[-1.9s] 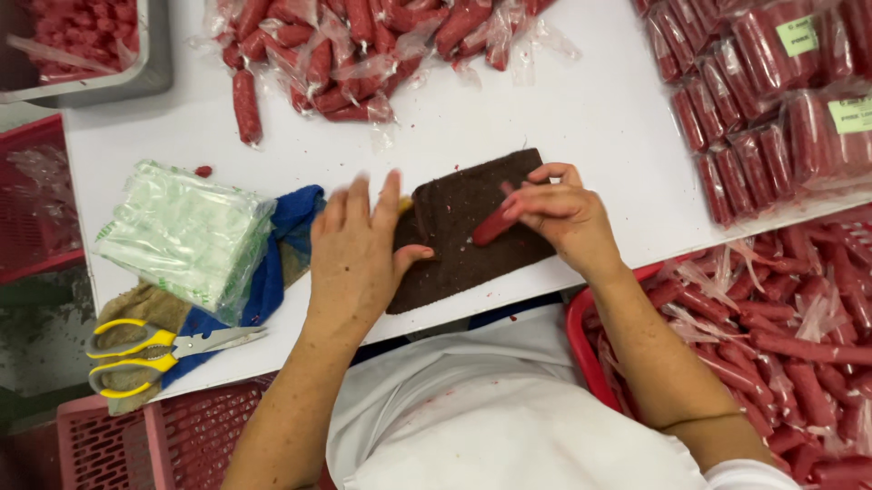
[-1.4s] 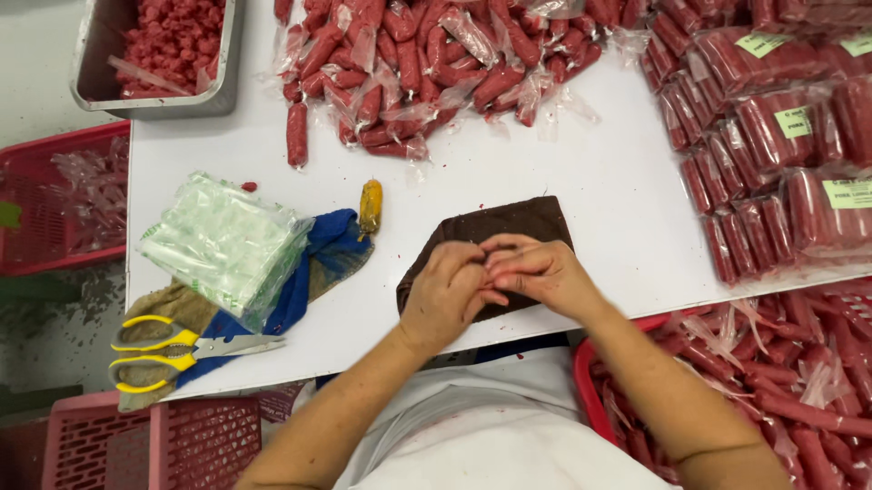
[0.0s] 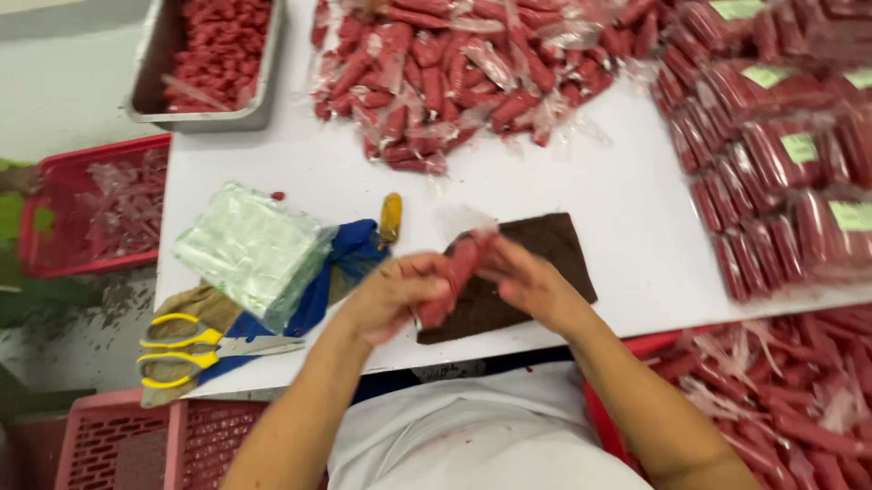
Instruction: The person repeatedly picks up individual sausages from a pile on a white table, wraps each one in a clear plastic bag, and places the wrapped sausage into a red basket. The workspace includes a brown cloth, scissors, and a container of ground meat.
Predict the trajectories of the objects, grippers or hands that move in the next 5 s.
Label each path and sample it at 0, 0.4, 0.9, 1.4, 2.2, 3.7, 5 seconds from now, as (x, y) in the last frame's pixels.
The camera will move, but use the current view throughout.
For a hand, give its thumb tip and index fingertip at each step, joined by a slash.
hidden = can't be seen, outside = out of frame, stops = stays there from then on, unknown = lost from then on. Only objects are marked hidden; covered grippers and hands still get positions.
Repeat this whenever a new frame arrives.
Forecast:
yellow-handled pricking tool: (391, 218) (391, 218) (391, 218) (391, 218) (412, 223) (383, 268) (383, 268)
red sausage in clear wrap: (451, 279) (484, 271) (505, 289) (497, 294) (504, 246) (469, 273) (518, 284)
left hand: (448, 286)/(456, 273) (494, 270)/(492, 226) (520, 292)/(526, 283) (507, 296)/(495, 247) (414, 235)/(402, 223) (502, 294)/(505, 309) (511, 279)/(516, 278)
right hand: (496, 287)/(480, 235) (487, 256)/(484, 271) (602, 221)/(551, 210) (502, 274)/(499, 294) (554, 198)/(550, 224) (498, 285)/(497, 286) (499, 283)/(517, 271)

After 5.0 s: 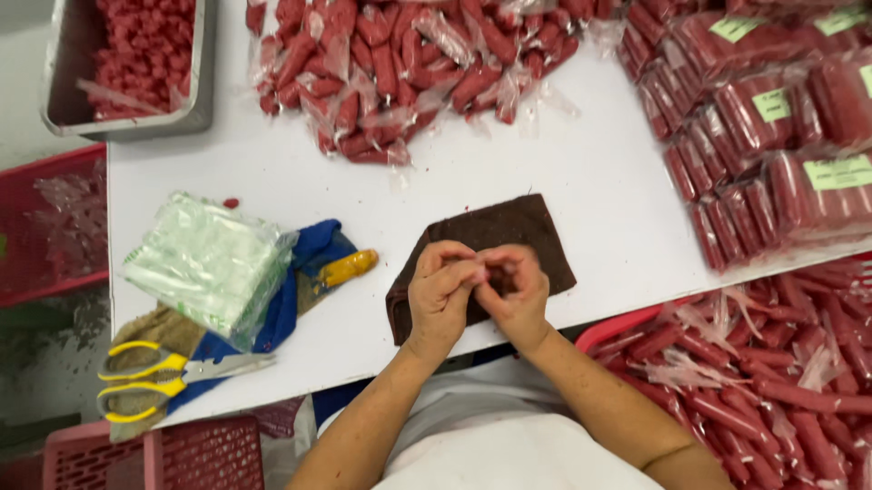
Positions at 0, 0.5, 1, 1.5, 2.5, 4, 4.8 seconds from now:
red sausage in clear wrap: hidden hidden (527, 69) (486, 261) (483, 403) (470, 289) (596, 332)
left hand: (482, 271)/(487, 268) (441, 22)/(436, 11) (538, 46)/(528, 50) (500, 178)/(505, 200) (427, 415)/(457, 422) (495, 317)/(468, 305) (502, 183)/(497, 187)
right hand: (472, 274)/(490, 260) (687, 384)/(679, 356) (573, 126)/(572, 80) (494, 236)/(488, 239) (479, 405)/(477, 419) (472, 295)/(467, 288) (597, 323)/(573, 329)

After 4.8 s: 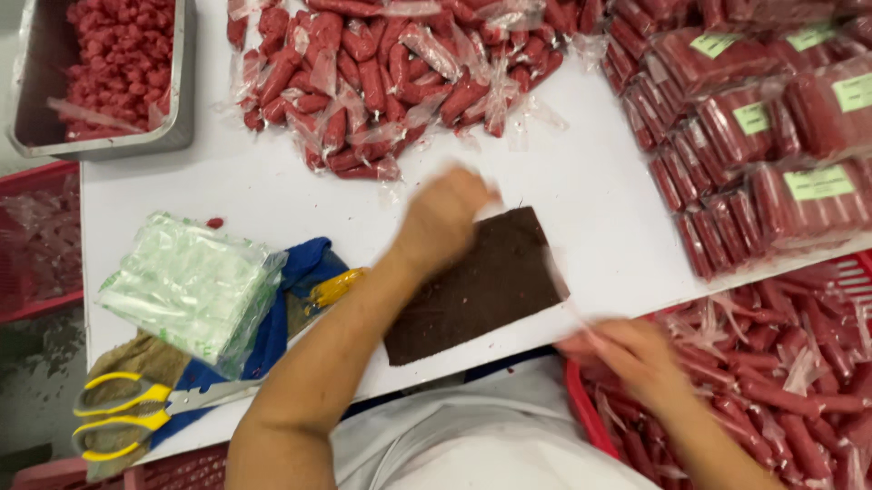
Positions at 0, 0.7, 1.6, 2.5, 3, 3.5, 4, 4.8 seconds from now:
red sausage in clear wrap: hidden (457, 275) (446, 321) (450, 288) (428, 329) (371, 313) (281, 340) (420, 318)
left hand: (490, 202)/(485, 205) (467, 232)/(439, 152) (449, 242)/(460, 259) (468, 296)/(452, 266) (445, 335)/(418, 343) (403, 333)/(367, 247) (284, 340)/(294, 328) (381, 340)/(392, 341)
right hand: (586, 337)/(563, 343) (495, 221)/(482, 243) (462, 262)/(446, 294) (477, 289)/(457, 251) (451, 302)/(440, 308) (411, 291)/(395, 292) outside (423, 314)/(428, 324)

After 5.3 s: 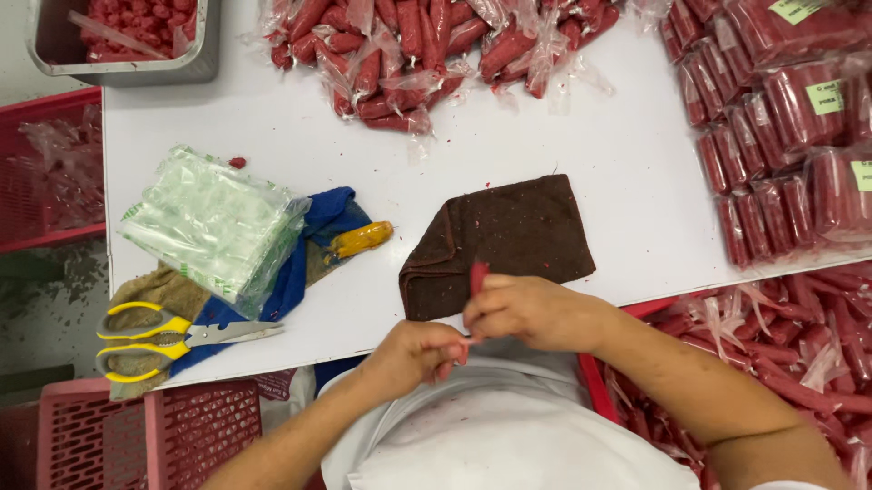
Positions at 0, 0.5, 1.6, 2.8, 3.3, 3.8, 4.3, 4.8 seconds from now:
red sausage in clear wrap: (478, 282) (480, 237) (495, 263) hidden hidden hidden hidden hidden
red sausage in clear wrap: (507, 49) (507, 49) (507, 49) (503, 245) (502, 285) (481, 395) (460, 225) (487, 280)
left hand: (463, 352)/(463, 364) (496, 273)/(499, 295) (502, 263)/(511, 263) (513, 194)/(521, 225) (313, 317)/(379, 256) (465, 369)/(478, 364) (475, 266)/(481, 279) (507, 305)/(486, 276)
right hand: (485, 329)/(475, 342) (498, 261)/(488, 262) (476, 267)/(486, 262) (503, 249)/(495, 262) (489, 298)/(486, 294) (521, 401)/(518, 397) (481, 259)/(477, 259) (498, 284)/(486, 299)

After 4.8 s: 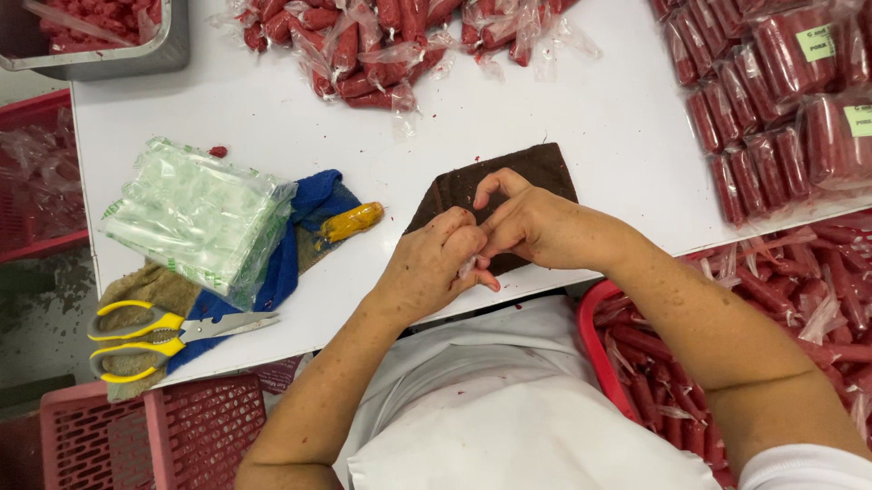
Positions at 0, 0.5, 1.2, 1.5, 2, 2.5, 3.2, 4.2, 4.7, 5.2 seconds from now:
red sausage in clear wrap: (480, 253) (498, 223) hidden hidden hidden hidden hidden hidden hidden hidden
red sausage in clear wrap: hidden hidden hidden (443, 82) (459, 223) (480, 270) (462, 341) (476, 252) (491, 220) (637, 285)
left hand: (500, 275)/(477, 248) (480, 220)/(489, 212) (434, 14)/(375, 11) (438, 102)/(436, 99) (465, 170)/(483, 192) (334, 356)/(388, 300) (458, 308)/(475, 309) (495, 263)/(468, 251) (488, 217)/(492, 213) (436, 95)/(434, 60)
right hand: (491, 255)/(479, 271) (474, 226)/(498, 207) (764, 319)/(792, 277) (530, 192)/(503, 181) (462, 215)/(456, 231) (464, 269)/(470, 271) (487, 317)/(485, 310) (488, 263)/(473, 257) (475, 219)/(486, 199) (618, 281)/(595, 278)

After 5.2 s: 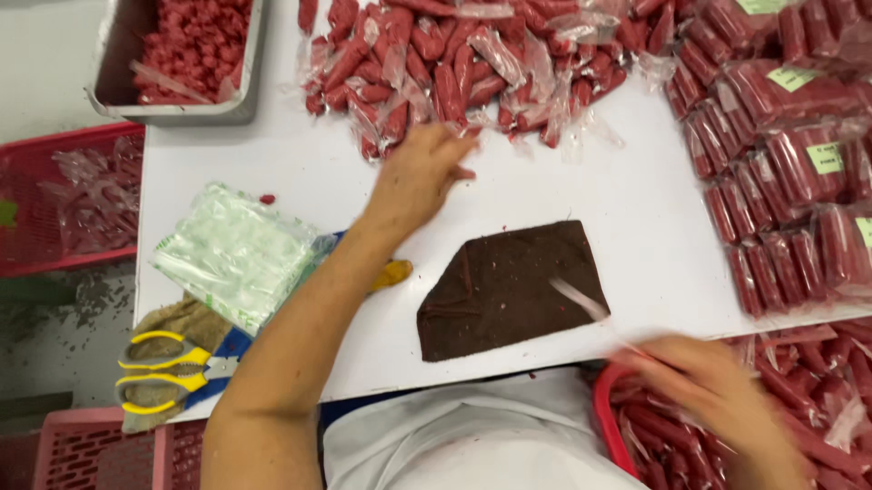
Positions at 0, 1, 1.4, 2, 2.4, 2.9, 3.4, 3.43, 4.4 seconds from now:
red sausage in clear wrap: hidden (501, 332) (492, 330) (487, 330) (473, 379) (482, 301) (499, 312) (497, 309) hidden
left hand: (471, 173)/(472, 143) (508, 256)/(522, 281) (473, 245)/(485, 288) (459, 391)/(463, 410) (483, 356)/(489, 354) (485, 320)/(488, 343) (507, 326)/(490, 318) (512, 331)/(490, 313) (361, 70)/(421, 40)
right hand: (632, 365)/(609, 358) (492, 292)/(475, 299) (493, 324)/(483, 333) (481, 389)/(477, 386) (509, 354)/(505, 350) (495, 318)/(495, 328) (508, 322)/(497, 306) (505, 315)/(497, 300) (777, 414)/(760, 391)

